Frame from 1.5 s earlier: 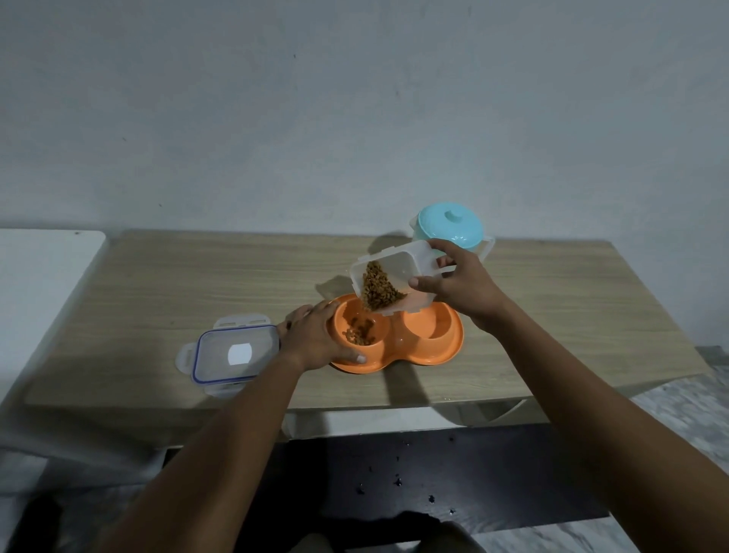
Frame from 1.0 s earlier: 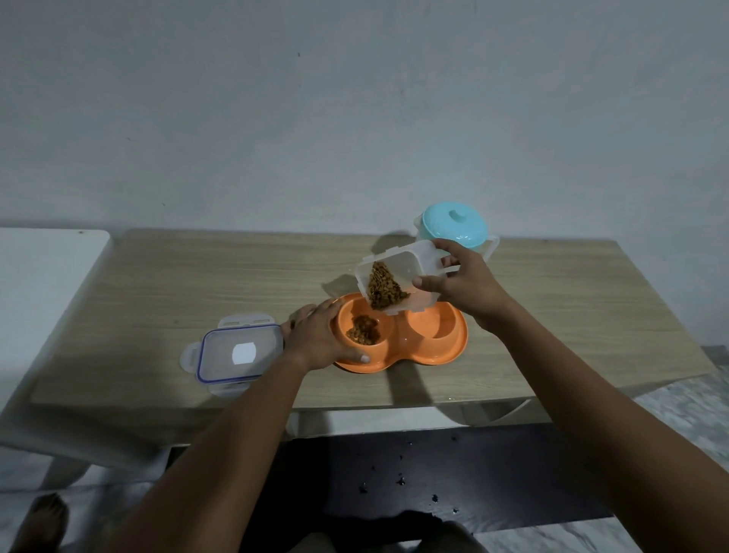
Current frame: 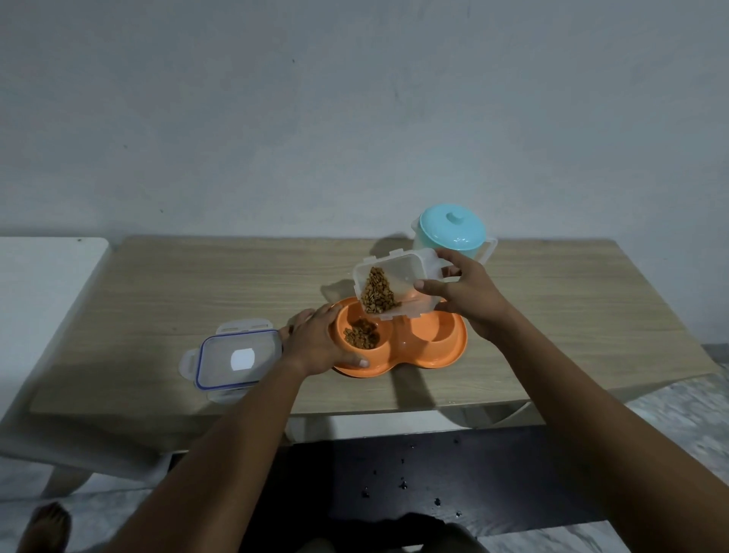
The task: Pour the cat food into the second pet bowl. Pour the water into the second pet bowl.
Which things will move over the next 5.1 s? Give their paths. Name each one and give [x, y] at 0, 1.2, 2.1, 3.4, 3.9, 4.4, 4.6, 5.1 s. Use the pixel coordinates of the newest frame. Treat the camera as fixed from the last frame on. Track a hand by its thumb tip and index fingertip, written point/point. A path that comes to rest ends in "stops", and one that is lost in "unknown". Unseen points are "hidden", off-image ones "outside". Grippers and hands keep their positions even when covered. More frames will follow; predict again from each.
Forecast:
clear plastic cat food box: [398, 284] [345, 260] stops
orange double pet bowl: [398, 336] [391, 331] [418, 332] stops
water pitcher with light blue lid: [450, 236] [450, 236] [462, 242] [542, 284] [540, 298] [546, 298] [547, 298] [553, 296]
left hand: [368, 363]/[347, 304] [362, 365]/[341, 301] [419, 354]/[384, 291] stops
right hand: [414, 286]/[427, 256] [375, 261]/[374, 262] [484, 220]/[481, 241] [539, 255]/[571, 273] [524, 268]/[561, 283] [527, 269]/[571, 282] [528, 268]/[574, 282] [536, 268]/[586, 279]

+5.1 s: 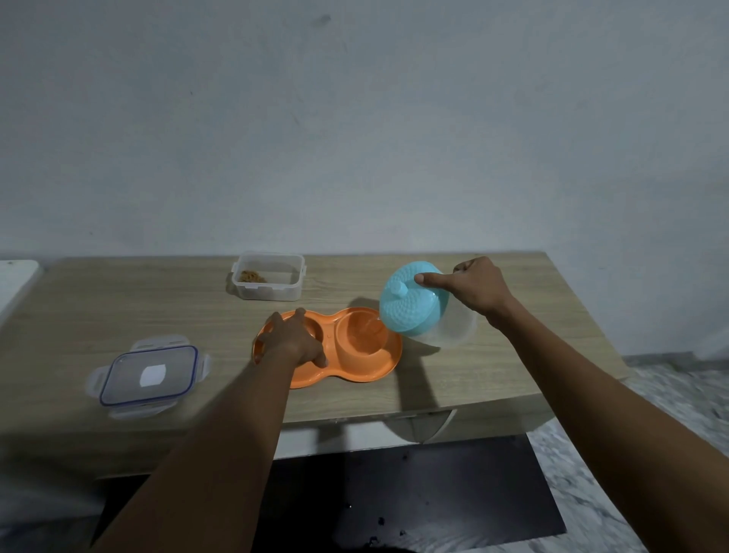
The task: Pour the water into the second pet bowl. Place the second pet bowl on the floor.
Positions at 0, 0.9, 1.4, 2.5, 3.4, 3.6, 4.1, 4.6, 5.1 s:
orange double pet bowl: [328, 347] [328, 346] [328, 346] [331, 346] [332, 346] [331, 345] [332, 345] [392, 318] [716, 316]
water pitcher with light blue lid: [426, 304] [427, 302] [426, 302] [373, 255] [361, 260] stops
left hand: [325, 366]/[299, 309] [325, 366]/[299, 308] [324, 366]/[299, 308] [326, 364]/[298, 306] [331, 364]/[303, 307] [321, 329]/[281, 305] [276, 334]/[275, 325] [333, 302]/[327, 285] [644, 291]/[630, 272]
right hand: [418, 278]/[462, 288] [418, 274]/[461, 285] [418, 273]/[460, 285] [395, 228]/[410, 249] [391, 314]/[402, 316] [382, 325]/[390, 337] [389, 336]/[388, 336] [454, 317]/[454, 311] outside

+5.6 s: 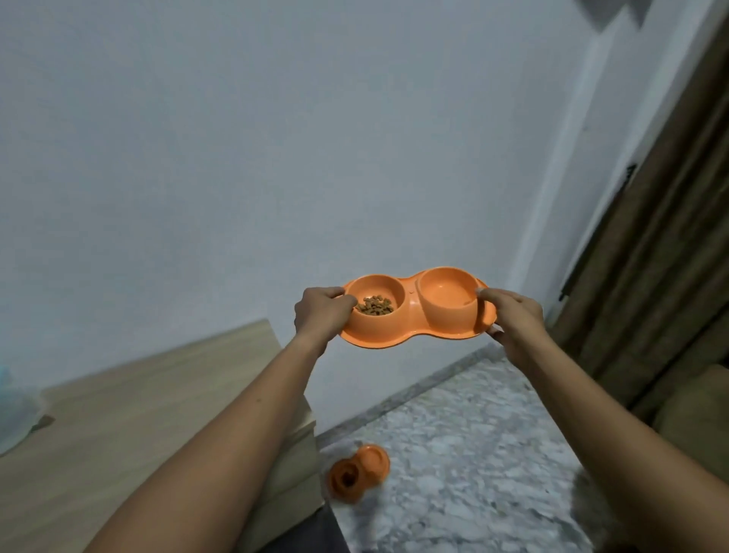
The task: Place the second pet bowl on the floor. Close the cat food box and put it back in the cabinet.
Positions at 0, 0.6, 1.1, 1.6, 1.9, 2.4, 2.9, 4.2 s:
orange double pet bowl: [413, 308] [453, 302] [433, 369] [418, 429] [417, 435] [421, 426] stops
left hand: [349, 300]/[354, 293] [418, 296]/[409, 293] [414, 375]/[405, 377] [403, 438]/[395, 437] [404, 443]/[393, 444] [408, 403]/[398, 399] [374, 333]/[360, 324] outside
right hand: [475, 290]/[482, 293] [496, 300]/[498, 297] [459, 364]/[456, 356] [438, 422]/[435, 419] [435, 425]/[436, 425] [432, 396]/[432, 391] [405, 329]/[401, 323] [0, 441]/[4, 429]

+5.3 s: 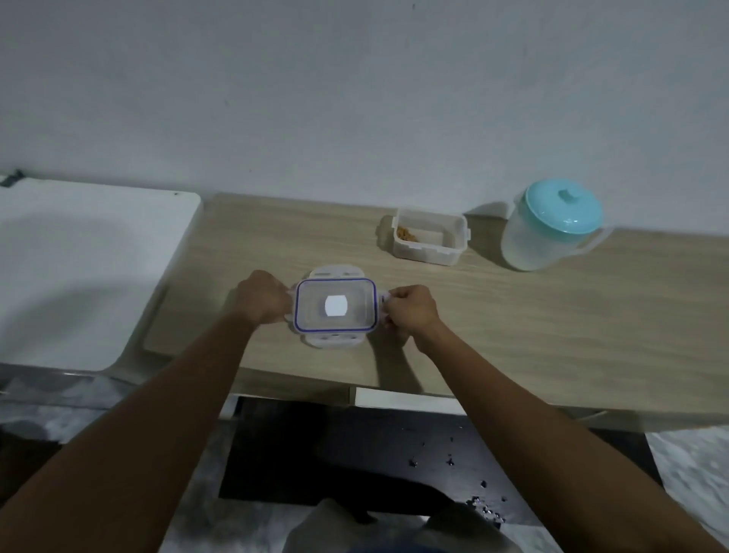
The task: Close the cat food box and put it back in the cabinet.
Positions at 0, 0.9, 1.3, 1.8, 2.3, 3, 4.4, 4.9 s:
clear plastic cat food box: [431, 237] [431, 237] [430, 241] [429, 243] [429, 239] [431, 241] [531, 415] [460, 448]
clear lid with blue seal: [335, 306] [455, 202] [448, 208] [443, 211] [446, 208] [445, 216] [656, 505] [497, 483]
left hand: [287, 309]/[284, 308] [398, 223]/[396, 213] [407, 238]/[391, 220] [405, 236]/[396, 239] [417, 264]/[410, 199] [422, 260]/[409, 243] [529, 467]/[498, 421] [448, 497]/[430, 457]
right hand: [382, 301]/[379, 314] [471, 238]/[475, 217] [462, 248]/[474, 228] [455, 248]/[454, 245] [440, 267]/[452, 210] [435, 264]/[453, 243] [560, 462]/[567, 412] [486, 490]/[496, 444]

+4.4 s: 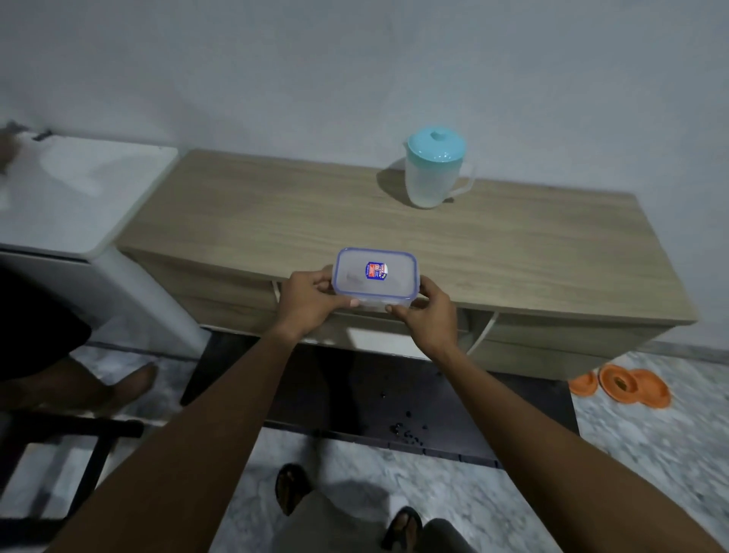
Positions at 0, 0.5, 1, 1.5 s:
clear plastic cat food box: [376, 284] [335, 323] [322, 314] [323, 308]
clear lid with blue seal: [376, 274] [336, 315] [324, 309] [325, 303]
left hand: [357, 307]/[344, 281] [314, 348]/[308, 323] [307, 328]/[304, 308] [313, 312]/[306, 314]
right hand: [384, 309]/[402, 282] [348, 350]/[364, 321] [334, 335]/[348, 315] [334, 317]/[347, 311]

